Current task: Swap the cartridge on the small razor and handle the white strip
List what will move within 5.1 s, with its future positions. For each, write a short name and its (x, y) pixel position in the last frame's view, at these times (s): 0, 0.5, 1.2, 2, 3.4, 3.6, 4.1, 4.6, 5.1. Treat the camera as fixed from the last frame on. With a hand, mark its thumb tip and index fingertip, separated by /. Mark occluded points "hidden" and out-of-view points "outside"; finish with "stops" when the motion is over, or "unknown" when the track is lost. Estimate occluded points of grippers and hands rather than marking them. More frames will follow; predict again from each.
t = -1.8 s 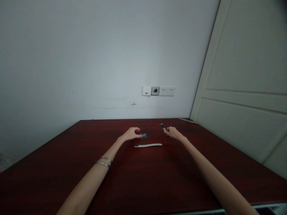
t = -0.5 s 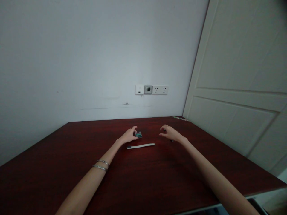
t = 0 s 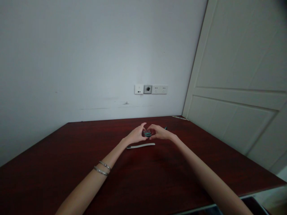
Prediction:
clear case with teal cartridge: (148, 133) (166, 127) (175, 134) hidden (174, 133) stops
white strip-like brush: (141, 146) (141, 146) (141, 146) (141, 146) (183, 132) (182, 133) (182, 134) stops
left hand: (148, 139)/(147, 123) (143, 129)/(142, 127) (135, 132)/(135, 133) (131, 133)/(131, 133) (156, 141)/(156, 137) (165, 141)/(164, 137) (173, 140)/(171, 138) (173, 140)/(171, 139) (169, 138)/(168, 135)
right hand: (150, 140)/(147, 132) (168, 132)/(165, 123) (177, 137)/(172, 130) (162, 134)/(158, 130) (184, 135)/(184, 136) (184, 136)/(184, 138) (181, 135)/(177, 130) (178, 136)/(171, 128) (178, 130)/(173, 123)

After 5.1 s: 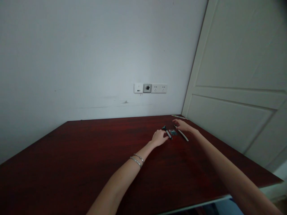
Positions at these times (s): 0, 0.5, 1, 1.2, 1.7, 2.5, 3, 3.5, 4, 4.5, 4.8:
silver and black razor handle: (169, 134) (168, 135) (168, 135) (168, 135) (168, 135) (168, 135) (168, 135) (168, 134) (166, 132) (142, 123) (138, 125)
dark razor cartridge head: (164, 127) (164, 128) (164, 128) (164, 128) (164, 128) (164, 128) (164, 128) (164, 128) (162, 125) (139, 115) (134, 115)
left hand: (168, 137)/(167, 134) (130, 133)/(132, 133) (121, 136)/(122, 134) (122, 137)/(122, 135) (122, 137)/(122, 135) (121, 138)/(122, 135) (120, 138)/(121, 135) (120, 137)/(121, 135) (121, 136)/(122, 134) (142, 121)/(142, 126) (139, 121)/(138, 127)
right hand: (178, 129)/(172, 122) (179, 132)/(178, 131) (164, 127)/(163, 124) (147, 131)/(146, 127) (139, 135)/(140, 134) (140, 136)/(139, 134) (153, 128)/(152, 128) (167, 134)/(170, 136) (165, 132)/(168, 136) (144, 126)/(145, 129) (139, 128)/(140, 129)

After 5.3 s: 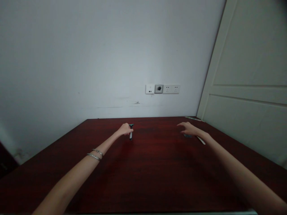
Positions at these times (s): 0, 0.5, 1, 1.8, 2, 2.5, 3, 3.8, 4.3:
silver and black razor handle: (131, 133) (132, 138) stops
clear case with teal cartridge: (187, 135) (186, 134) (186, 134) (147, 133) (144, 135) stops
white strip-like brush: (200, 139) (200, 139) (200, 139) (200, 139) (200, 139) (200, 139) (200, 139) (195, 134) (160, 132)
dark razor cartridge head: (131, 125) (133, 129) (134, 130) stops
left hand: (132, 130)/(130, 134) (133, 135)/(131, 139) (134, 136)/(131, 139) (135, 133)/(132, 137) (135, 133)/(132, 137) (135, 129)/(133, 134) (144, 127)/(142, 132) (140, 126)/(140, 131) (135, 127)/(135, 131)
right hand: (181, 132)/(177, 126) (190, 137)/(184, 129) (190, 136)/(185, 130) (150, 137)/(145, 128) (146, 139)/(142, 129) (147, 139)/(143, 129) (195, 133)/(196, 134) (195, 135)/(197, 136) (162, 134)/(162, 133)

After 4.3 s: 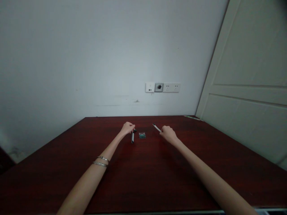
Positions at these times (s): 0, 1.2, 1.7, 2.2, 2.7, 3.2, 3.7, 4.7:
silver and black razor handle: (133, 137) (133, 137) (134, 133) (139, 134) (143, 135) (142, 139) stops
white strip-like brush: (161, 131) (150, 139) stops
dark razor cartridge head: (135, 131) (135, 130) (136, 126) (141, 124) (141, 124) (136, 130) (135, 131) (130, 134)
left hand: (134, 126)/(134, 130) (135, 136)/(131, 138) (136, 131)/(132, 136) (141, 131)/(139, 137) (131, 122)/(137, 127) (131, 124)/(140, 126) (134, 126)/(141, 127) (128, 121)/(133, 127)
right hand: (162, 133)/(162, 132) (152, 134)/(153, 134) (144, 130)/(143, 132) (140, 128)/(138, 130) (140, 126)/(141, 130) (138, 129)/(138, 136) stops

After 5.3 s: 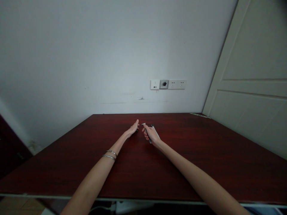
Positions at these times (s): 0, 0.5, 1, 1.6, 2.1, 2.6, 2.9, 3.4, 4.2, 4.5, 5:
silver and black razor handle: (147, 133) (150, 130) (151, 126) (146, 126) (145, 128) (145, 127) stops
white strip-like brush: (155, 130) (155, 130) (155, 130) (155, 130) (157, 135) (155, 122) (153, 122) (151, 124) (152, 127) (154, 126) (154, 122)
right hand: (144, 124)/(143, 131) (148, 121)/(145, 127) (150, 121)/(149, 123) (154, 123)/(154, 123) (155, 132)/(155, 132) (156, 123)/(152, 120) (157, 121)/(153, 119) (156, 123)/(152, 120) (157, 123)/(153, 121) (157, 122)/(154, 121) (155, 119)/(154, 117)

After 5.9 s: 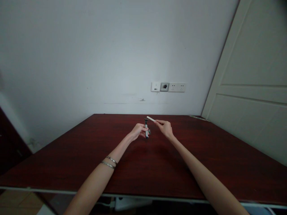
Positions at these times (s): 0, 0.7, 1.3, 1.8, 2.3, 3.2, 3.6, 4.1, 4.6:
white strip-like brush: (157, 122) (157, 122) (156, 123) (157, 120) (154, 122) (154, 123) (156, 121) (158, 118) (151, 133)
left hand: (149, 129)/(148, 130) (150, 130)/(148, 131) (148, 129)/(148, 130) (148, 129)/(149, 126) (149, 130)/(150, 127) (149, 130)/(148, 128) (147, 127)/(144, 126) (147, 127)/(146, 125) (146, 126)/(146, 123)
right hand: (154, 122)/(154, 121) (155, 122)/(154, 120) (155, 123)/(154, 121) (156, 119)/(153, 115) (153, 123)/(149, 118) (153, 123)/(149, 119) (155, 121)/(151, 117) (157, 117)/(154, 118) (149, 125)/(148, 130)

